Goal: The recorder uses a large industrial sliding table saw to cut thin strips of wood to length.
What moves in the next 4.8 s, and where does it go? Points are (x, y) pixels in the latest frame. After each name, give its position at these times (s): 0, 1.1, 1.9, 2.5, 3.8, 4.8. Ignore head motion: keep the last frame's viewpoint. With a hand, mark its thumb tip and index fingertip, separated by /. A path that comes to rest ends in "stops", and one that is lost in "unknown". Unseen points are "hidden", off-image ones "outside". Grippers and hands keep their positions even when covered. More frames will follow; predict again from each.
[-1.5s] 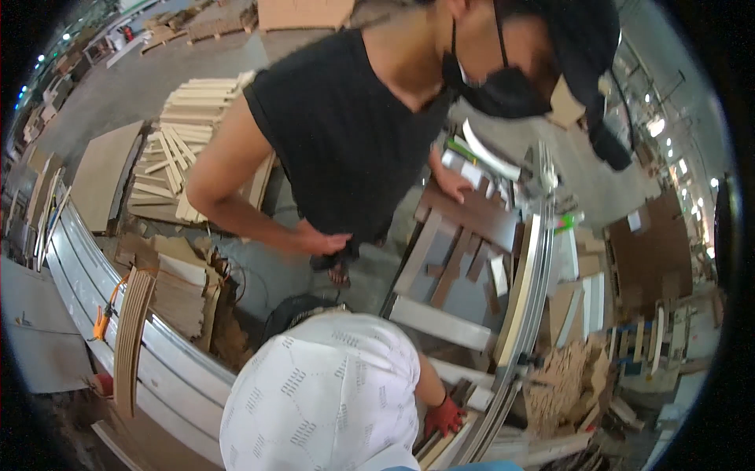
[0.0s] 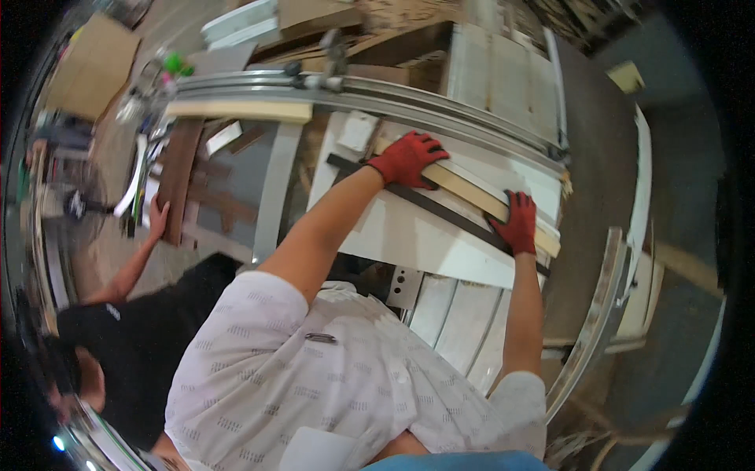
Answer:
bundle of pale wood strips: (467, 192) (450, 168) (465, 186) (464, 185) (475, 186) (459, 173)
sliding saw table with fence and white jig: (431, 218) (421, 205) (436, 218) (436, 219) (436, 202) (447, 203)
left hand: (433, 188)/(447, 157) (414, 166)/(419, 137) (416, 175)/(433, 145) (416, 175)/(432, 145) (441, 178)/(449, 148) (344, 61)/(305, 36)
right hand: (489, 217)/(508, 193) (473, 191)/(489, 165) (478, 207)/(498, 185) (477, 205)/(498, 185) (492, 209)/(515, 188) (482, 200)/(505, 178)

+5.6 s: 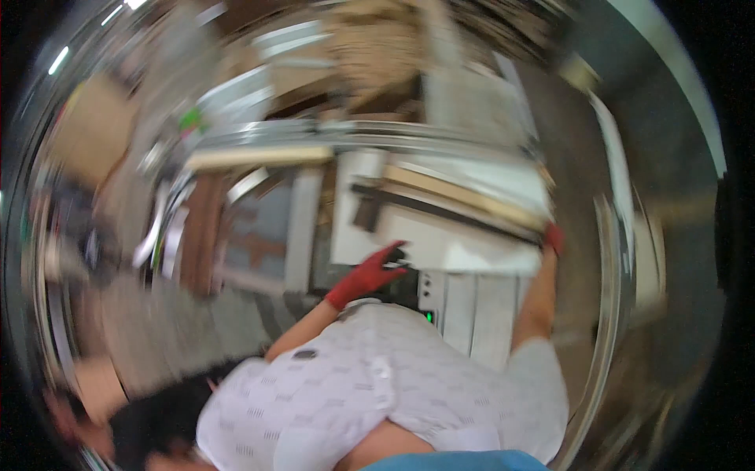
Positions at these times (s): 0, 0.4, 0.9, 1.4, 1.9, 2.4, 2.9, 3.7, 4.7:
bundle of pale wood strips: (466, 197) (471, 197) (407, 205) (225, 169) (210, 162) (213, 162) (228, 168) stops
left hand: (405, 272)/(406, 244) (444, 206)/(446, 201) (396, 198)/(361, 195) (226, 159)/(207, 173) (220, 160)/(205, 172) (224, 161)/(206, 175) (222, 173)/(206, 178) (400, 338)/(419, 334) (415, 451)/(412, 442)
right hand: (543, 223)/(546, 221) (563, 238)/(565, 230) (543, 251)/(542, 239) (348, 158)/(348, 154) (327, 145)/(330, 142) (326, 154)/(341, 128) (313, 179)/(342, 152) (392, 413)/(417, 434) (398, 458)/(404, 455)

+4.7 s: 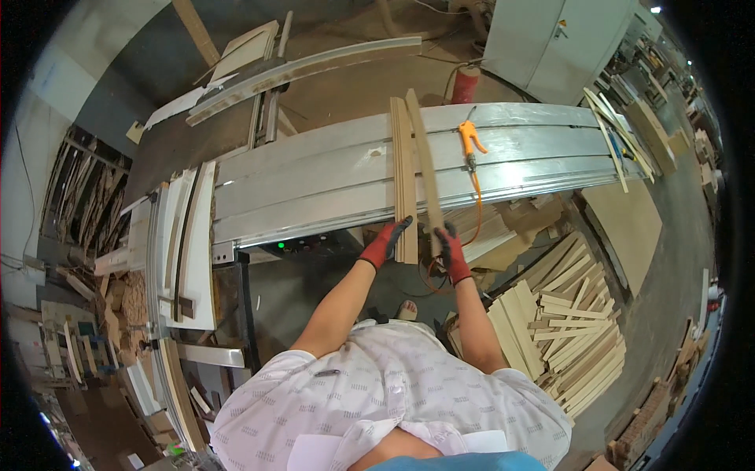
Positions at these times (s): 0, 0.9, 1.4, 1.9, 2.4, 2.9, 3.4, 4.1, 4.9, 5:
bundle of pale wood strips: (403, 179) (365, 194) (345, 195) (297, 183) (186, 196) (107, 199) (113, 242) (157, 212) (172, 209) (174, 210)
few thin pale wood strips: (427, 171) (418, 158) (417, 164) (417, 164) (417, 164) (417, 164) hidden hidden hidden hidden
left hand: (409, 220)/(410, 223) (376, 244)/(369, 232) (363, 248)/(372, 245) (324, 264)/(321, 238) (252, 288)/(240, 262) (179, 248)/(164, 243) (178, 249)/(165, 248) (177, 246)/(159, 244) (173, 302)/(167, 308) (178, 301)/(176, 308)
right hand: (433, 234)/(435, 226) (423, 230)/(441, 211) (382, 256)/(396, 236) (337, 192)/(345, 186) (231, 192)/(231, 187) (121, 230)/(118, 222) (125, 258)/(122, 252) (170, 183)/(177, 184) (175, 174)/(178, 180) (178, 176)/(180, 181)

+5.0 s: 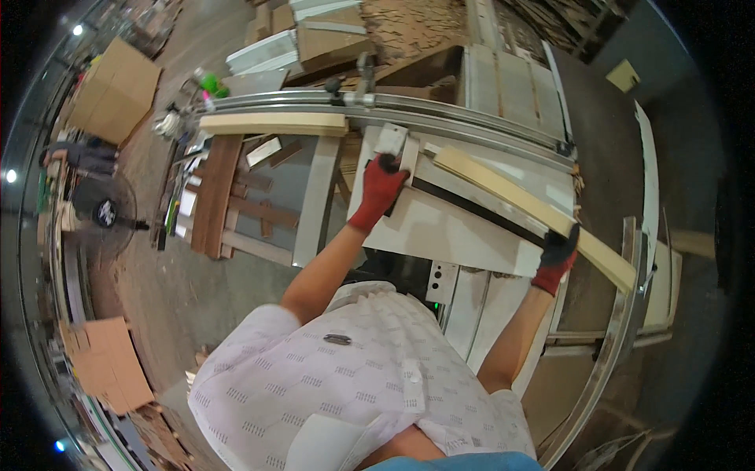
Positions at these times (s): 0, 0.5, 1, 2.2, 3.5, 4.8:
bundle of pale wood strips: (537, 210) (504, 195) (493, 195) (494, 198) (500, 197) (501, 195)
small white spacer block: (408, 157) (417, 190) (424, 221) stops
sliding saw table with fence and white jig: (460, 214) (460, 214) (460, 214) (460, 214) (478, 219) (479, 220)
left hand: (406, 172)/(398, 162) (451, 218)/(458, 195) (455, 186)/(479, 178) (483, 203)/(503, 189) (482, 199)/(496, 189) (481, 198)/(489, 169)
right hand: (578, 228)/(570, 221) (541, 199)/(532, 199) (531, 211)/(523, 213) (574, 238)/(579, 247) (531, 230)/(540, 196) (517, 216)/(533, 194)

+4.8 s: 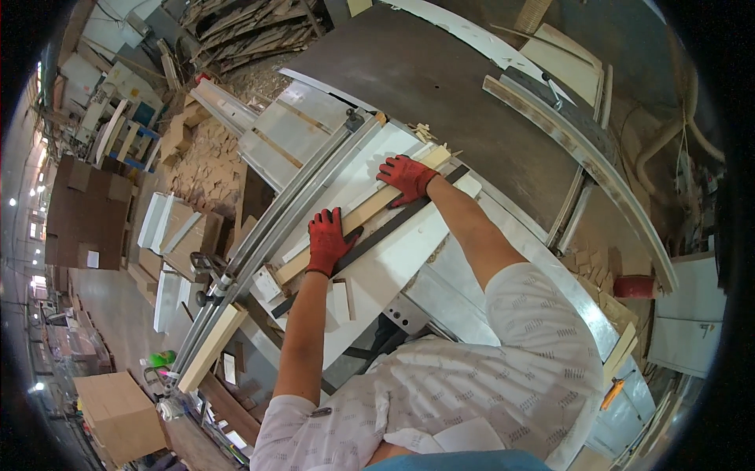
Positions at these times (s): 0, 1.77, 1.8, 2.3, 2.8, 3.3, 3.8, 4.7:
bundle of pale wood strips: (366, 211) (362, 210) (362, 210) (364, 210) (363, 213) (366, 206) (393, 100) (400, 196)
small white spacer block: (342, 300) (342, 300) (342, 300) (342, 300) (342, 300) (342, 300) (342, 300) (329, 279)
left hand: (358, 232)/(336, 210) (358, 228)/(335, 207) (358, 228)/(335, 207) (363, 228)/(339, 206) (363, 227)/(339, 203) (371, 188)/(366, 176) (372, 155)/(345, 126) (340, 293)/(324, 291)
right hand: (393, 205)/(382, 177) (384, 209)/(378, 174) (383, 209)/(378, 173) (387, 207)/(384, 171) (400, 180)/(408, 151) (444, 147)/(453, 148) (360, 212)/(370, 172) (448, 218)/(443, 184)

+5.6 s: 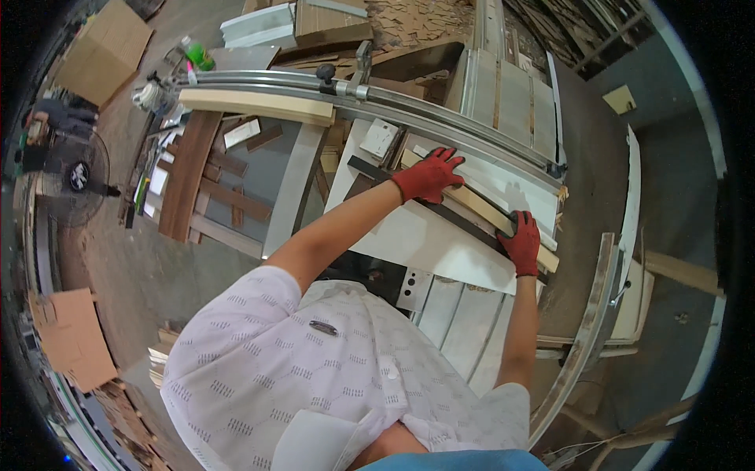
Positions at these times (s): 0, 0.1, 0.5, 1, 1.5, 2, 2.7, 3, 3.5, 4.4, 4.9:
sliding saw table with fence and white jig: (439, 218) (439, 218) (439, 218) (439, 218) (439, 218) (439, 218) (439, 218) (439, 218) (451, 228) stops
left hand: (439, 196)/(459, 181) (438, 193)/(456, 182) (437, 192)/(461, 181) (434, 191)/(458, 178) (442, 198)/(464, 180) (476, 213)/(490, 208) (460, 210)/(480, 200) (456, 207)/(482, 201) (453, 206)/(478, 198) (458, 204)/(472, 176) (456, 203)/(472, 176)
right hand: (501, 235)/(517, 212) (503, 235)/(521, 215) (549, 254)/(567, 257) (553, 253)/(559, 259) (558, 253)/(553, 257) (567, 268)/(571, 267) (549, 253)/(548, 266) (505, 234)/(523, 211) (487, 227)/(505, 205) stops

